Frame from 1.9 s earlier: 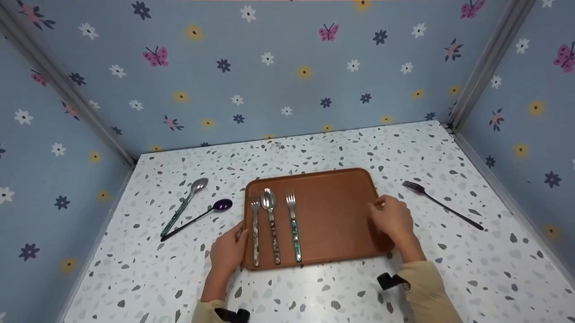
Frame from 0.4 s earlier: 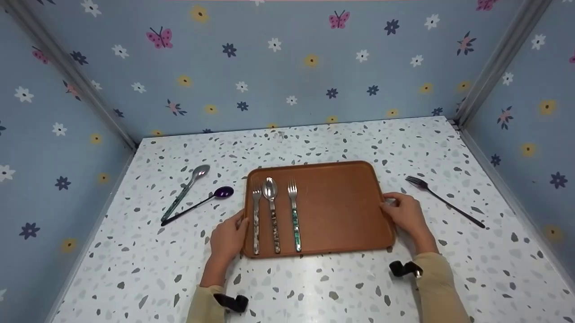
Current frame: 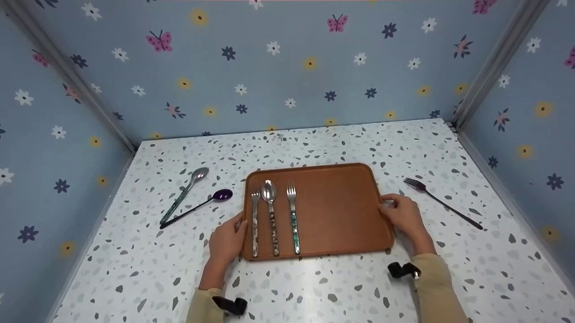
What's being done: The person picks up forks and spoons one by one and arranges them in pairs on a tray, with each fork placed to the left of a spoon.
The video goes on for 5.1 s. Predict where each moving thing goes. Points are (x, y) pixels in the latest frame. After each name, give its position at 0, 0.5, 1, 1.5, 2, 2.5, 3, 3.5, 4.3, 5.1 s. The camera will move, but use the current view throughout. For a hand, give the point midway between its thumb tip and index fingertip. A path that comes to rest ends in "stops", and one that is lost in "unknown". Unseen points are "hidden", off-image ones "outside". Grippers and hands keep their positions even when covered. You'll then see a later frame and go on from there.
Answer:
silver spoon with green handle: (184, 195) (184, 195) (184, 195) (184, 195) (186, 192) (188, 194) (192, 193) (191, 191) (214, 174) (278, 176)
left hand: (240, 211) (241, 210) (234, 208) (202, 196) (193, 192) (184, 193) (186, 190) (188, 193) (211, 183) (272, 186)

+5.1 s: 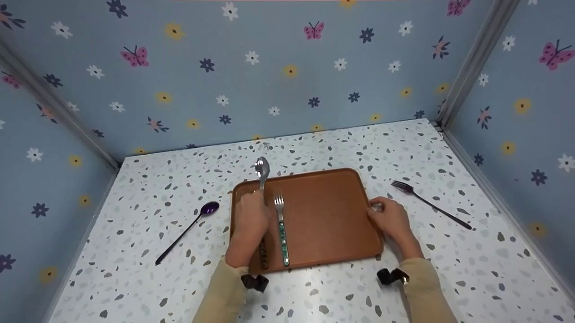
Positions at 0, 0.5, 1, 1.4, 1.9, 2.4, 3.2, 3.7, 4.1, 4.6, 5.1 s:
silver spoon with green handle: (261, 188) (284, 199) (292, 215) (293, 218) (295, 219) (296, 220) stops
left hand: (257, 198) (280, 209) (289, 214) (293, 217) (293, 219) (293, 223) (297, 225) (296, 225) (295, 223) (295, 221) (285, 216)

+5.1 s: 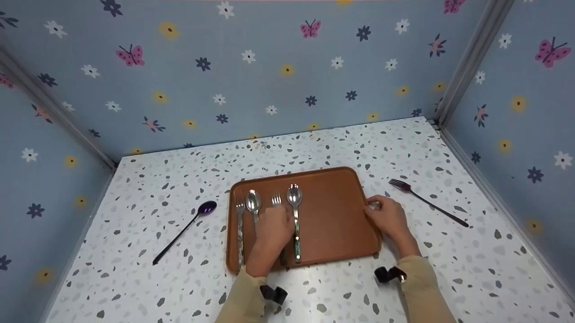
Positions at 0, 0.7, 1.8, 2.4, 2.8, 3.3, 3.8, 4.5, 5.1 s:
purple fork: (429, 202) (429, 202) (429, 202) (429, 202) (427, 202) (423, 207) (410, 211) (397, 212) (381, 211)
left hand: (282, 215) (224, 208) (224, 219) stops
right hand: (358, 200) (358, 200) (358, 199) (422, 190) (420, 194) (417, 204) (399, 203) (387, 203) (372, 202)

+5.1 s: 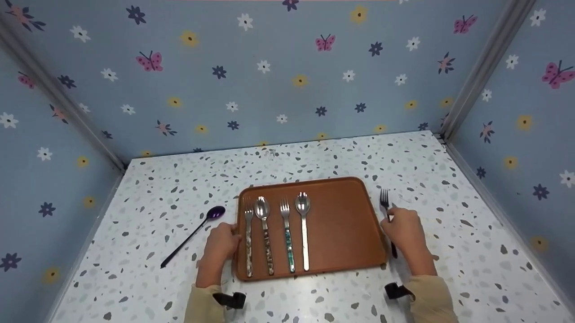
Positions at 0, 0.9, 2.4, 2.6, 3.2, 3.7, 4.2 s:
purple fork: (389, 223) (348, 228) (330, 228) stops
right hand: (380, 213) (338, 217) (321, 220) (320, 221) (320, 220) (319, 220) (342, 205)

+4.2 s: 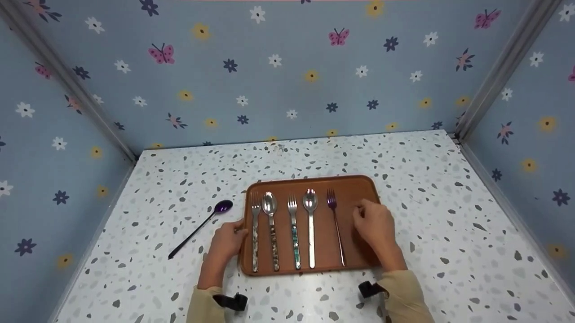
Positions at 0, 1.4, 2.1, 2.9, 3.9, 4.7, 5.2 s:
long purple spoon: (200, 227) (200, 227) (200, 227) (203, 229) (208, 233) (227, 223) (277, 216)
left hand: (241, 218) (241, 219) (224, 214) (208, 210) (207, 221) (227, 209) (276, 200)
right hand: (351, 204) (379, 215) stops

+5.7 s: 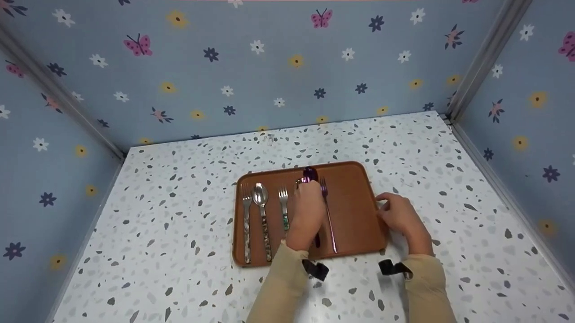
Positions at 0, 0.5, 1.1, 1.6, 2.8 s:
long purple spoon: (314, 205) (335, 210) (341, 212) stops
left hand: (308, 189) (331, 192) (337, 194) (338, 194) (340, 198)

